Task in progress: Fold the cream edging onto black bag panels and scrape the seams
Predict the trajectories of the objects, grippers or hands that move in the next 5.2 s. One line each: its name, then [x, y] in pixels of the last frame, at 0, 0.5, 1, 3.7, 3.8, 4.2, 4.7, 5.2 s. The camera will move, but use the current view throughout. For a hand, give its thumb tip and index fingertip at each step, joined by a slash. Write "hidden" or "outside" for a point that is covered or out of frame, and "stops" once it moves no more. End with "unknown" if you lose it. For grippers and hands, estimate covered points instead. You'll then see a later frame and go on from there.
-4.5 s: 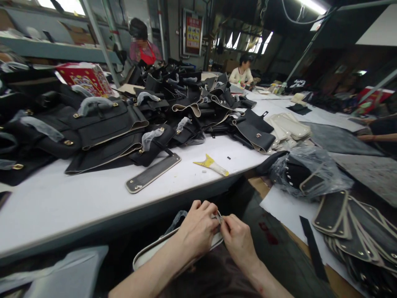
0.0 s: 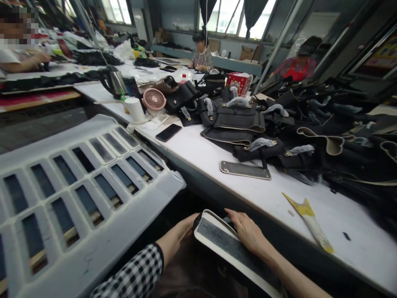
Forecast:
black bag with cream-edged base: [236, 255] [231, 247] [232, 256] [239, 252] stops
right hand: [232, 213]/[225, 212] [214, 209]/[206, 209] [215, 217]/[207, 207] unknown

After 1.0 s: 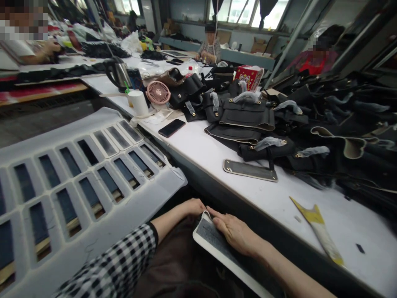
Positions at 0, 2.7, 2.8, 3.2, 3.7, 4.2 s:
black bag with cream-edged base: [231, 262] [239, 258] stops
left hand: [218, 209]/[210, 215] [269, 292]/[262, 296] [268, 293]/[262, 297] [266, 293]/[264, 296] [240, 273]/[237, 280] [207, 244]/[205, 221]

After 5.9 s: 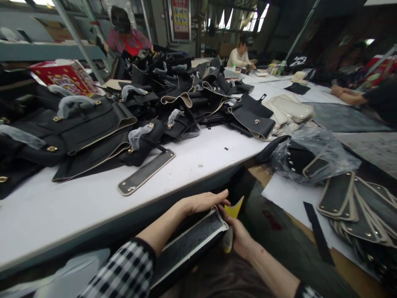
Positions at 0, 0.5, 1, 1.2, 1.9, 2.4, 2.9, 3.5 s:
yellow forked scraper: [231, 222] [242, 226] [254, 231] [259, 233] [242, 246] [242, 249] [235, 253] [215, 249]
left hand: [229, 194]/[231, 207] [237, 202]/[232, 227] [229, 223]/[231, 227] [225, 224]/[231, 227] [226, 222]/[232, 215] [227, 222]/[232, 211] [226, 222]/[231, 209] [227, 226]/[232, 208]

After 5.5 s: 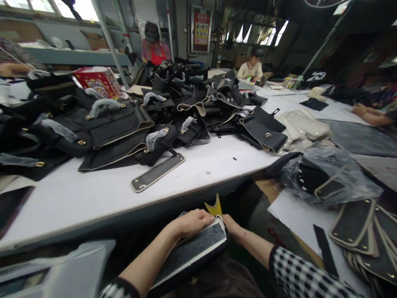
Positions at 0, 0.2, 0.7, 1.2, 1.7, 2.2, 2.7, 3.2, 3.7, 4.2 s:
black bag with cream-edged base: [191, 252] [188, 252] [187, 249] [189, 248] [189, 252] [188, 254] [183, 254] [189, 249] [193, 249] [215, 230]
yellow forked scraper: [217, 212] [244, 205] [230, 208] [228, 212] [230, 218] [232, 225] [228, 235] [245, 224] [237, 223] [228, 209]
left hand: [216, 219]/[211, 231] [216, 219]/[214, 221] [217, 222]/[208, 195] [217, 219]/[221, 210] [218, 219]/[216, 219] [218, 221]/[218, 222] [218, 207]/[219, 220] [218, 219]/[220, 218] [224, 218]/[219, 229] [226, 216]/[224, 231]
right hand: [216, 213]/[219, 216] [234, 204]/[238, 212] [217, 201]/[230, 203] [212, 206]/[223, 205] [215, 208]/[225, 211] [218, 211]/[227, 216] [216, 217]/[227, 225] [240, 206]/[231, 224] [225, 214]/[225, 209] [220, 220]/[222, 213]

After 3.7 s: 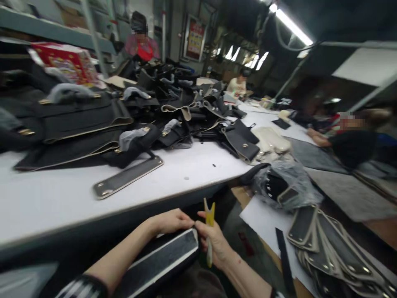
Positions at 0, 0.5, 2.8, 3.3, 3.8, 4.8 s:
black bag with cream-edged base: [161, 262] [188, 239] hidden hidden hidden [146, 273]
yellow forked scraper: [210, 230] [203, 215] [144, 235] [93, 267] [95, 263] [114, 267]
right hand: [199, 221]/[200, 215] [193, 227]/[197, 220] [122, 233]/[144, 229] outside/[83, 264] outside/[84, 269] [59, 296]/[103, 270]

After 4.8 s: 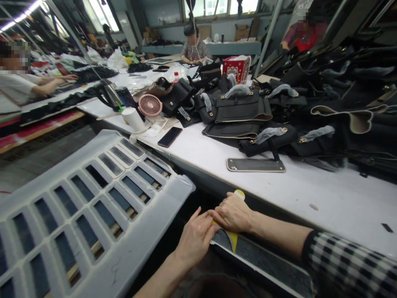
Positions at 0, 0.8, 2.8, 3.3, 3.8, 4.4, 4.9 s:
black bag with cream-edged base: [261, 260] [254, 257] hidden [262, 257] [266, 258] [276, 264] [257, 257]
yellow forked scraper: [232, 225] [236, 233] hidden [210, 269] [219, 271] [228, 271] [288, 267]
left hand: [218, 226]/[221, 231] [218, 219]/[226, 219] unknown
right hand: [210, 212]/[223, 218] [219, 213]/[230, 225] unknown

